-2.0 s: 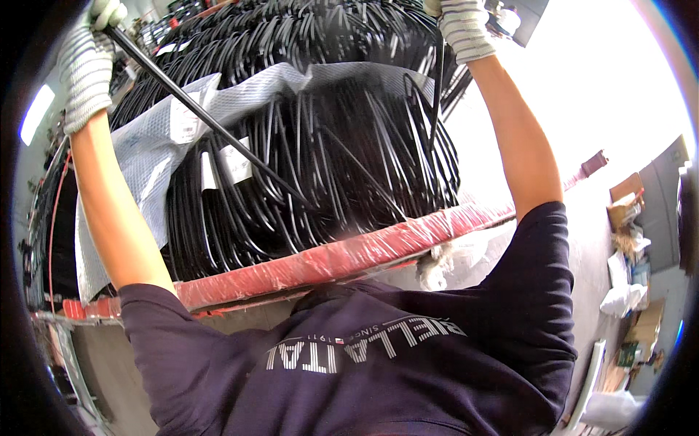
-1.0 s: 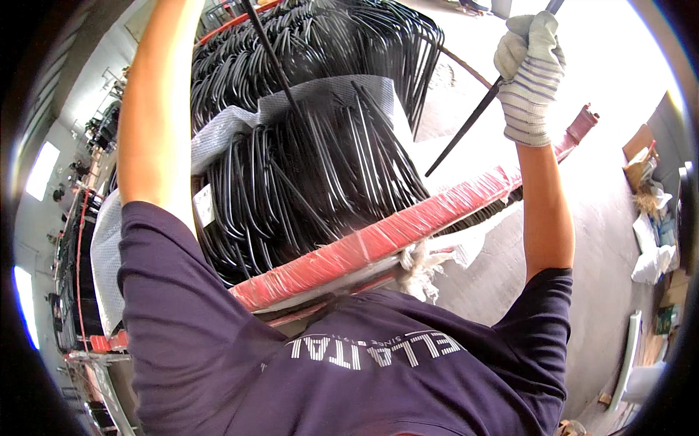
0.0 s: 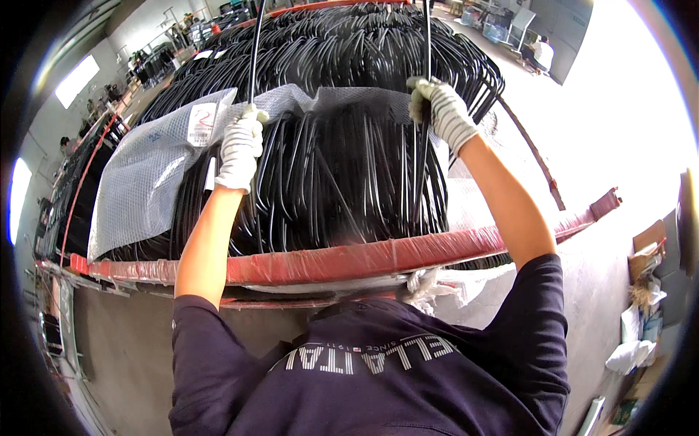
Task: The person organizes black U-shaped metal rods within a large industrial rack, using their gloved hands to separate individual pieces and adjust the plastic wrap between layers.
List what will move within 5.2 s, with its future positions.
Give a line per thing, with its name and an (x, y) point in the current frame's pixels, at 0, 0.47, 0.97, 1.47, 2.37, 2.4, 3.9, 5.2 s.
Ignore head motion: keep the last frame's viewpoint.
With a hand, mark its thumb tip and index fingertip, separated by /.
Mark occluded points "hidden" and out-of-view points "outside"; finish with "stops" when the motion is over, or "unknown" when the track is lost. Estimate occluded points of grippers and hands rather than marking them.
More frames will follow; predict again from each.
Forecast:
black U-shaped metal rod: (427, 60) (400, 116) (411, 110) (406, 119) (404, 123) (403, 124) (405, 99) (422, 66)
left hand: (248, 104)/(261, 115) (266, 136)/(271, 139) (286, 151)/(288, 152) (274, 182)/(281, 173) (277, 176)/(279, 168) (276, 176)/(278, 168) (279, 164)/(279, 162) (234, 115)/(253, 128)
right hand: (419, 80)/(409, 82) (399, 149)/(396, 145) (409, 168)/(406, 161) (408, 156)/(405, 161) (408, 166)/(409, 166) (407, 166)/(409, 166) (401, 133)/(400, 132) (415, 104)/(412, 103)

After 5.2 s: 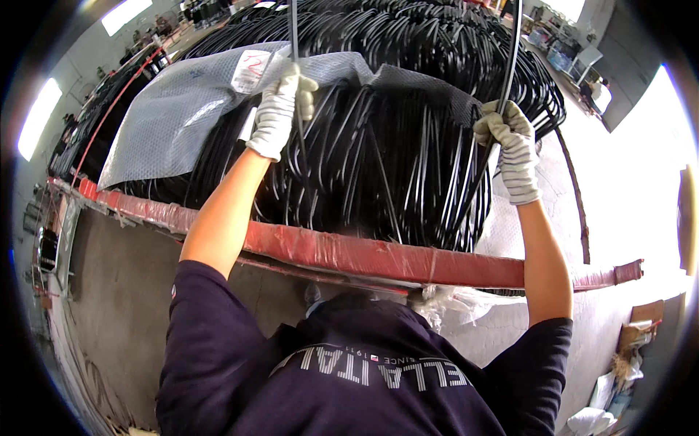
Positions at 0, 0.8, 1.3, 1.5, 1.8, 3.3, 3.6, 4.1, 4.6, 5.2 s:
black U-shaped metal rod: (510, 76) (509, 77) (507, 68) (509, 65) (509, 63) (471, 84) (487, 66) (494, 63) stops
left hand: (294, 68)/(310, 87) (291, 67)/(315, 87) (297, 69)/(310, 79) (299, 70)/(312, 84) (303, 69)/(308, 92) (303, 84)/(309, 100) (294, 71)/(304, 86) (295, 72)/(304, 93) (286, 67)/(300, 85) (281, 64)/(295, 81)
right hand: (491, 112)/(488, 110) (505, 109)/(487, 135) (489, 118)/(486, 133) (492, 114)/(486, 133) (490, 111)/(487, 135) (463, 124)/(470, 138) (476, 111)/(476, 126) (485, 107)/(477, 135) (497, 107)/(478, 134) (491, 107)/(476, 132)

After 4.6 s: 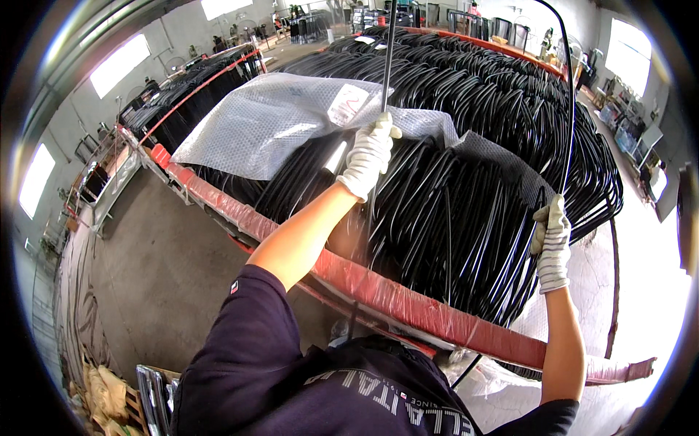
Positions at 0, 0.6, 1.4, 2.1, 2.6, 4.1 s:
black U-shaped metal rod: (569, 158) (569, 154) (563, 163) (566, 183) (555, 186) (533, 203)
left hand: (387, 117)/(397, 137) (384, 112)/(393, 131) (388, 115)/(393, 133) (390, 114)/(394, 123) (438, 159)/(418, 158) (449, 188)/(444, 177)
right hand: (562, 197)/(540, 219) (557, 196)/(539, 217) (550, 198)/(541, 221) (562, 198)/(552, 217) (562, 198)/(552, 218) (525, 208)/(527, 213)

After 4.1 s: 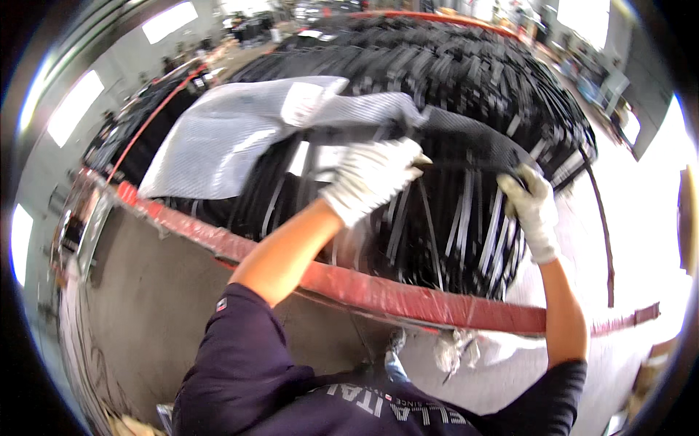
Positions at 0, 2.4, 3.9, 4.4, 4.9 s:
black U-shaped metal rod: (508, 171) (610, 192) hidden (630, 249) (616, 227)
left hand: (417, 171)/(410, 161) (331, 53)/(353, 67) (584, 28)/(582, 41) (581, 31)/(579, 42) (575, 25)/(572, 33)

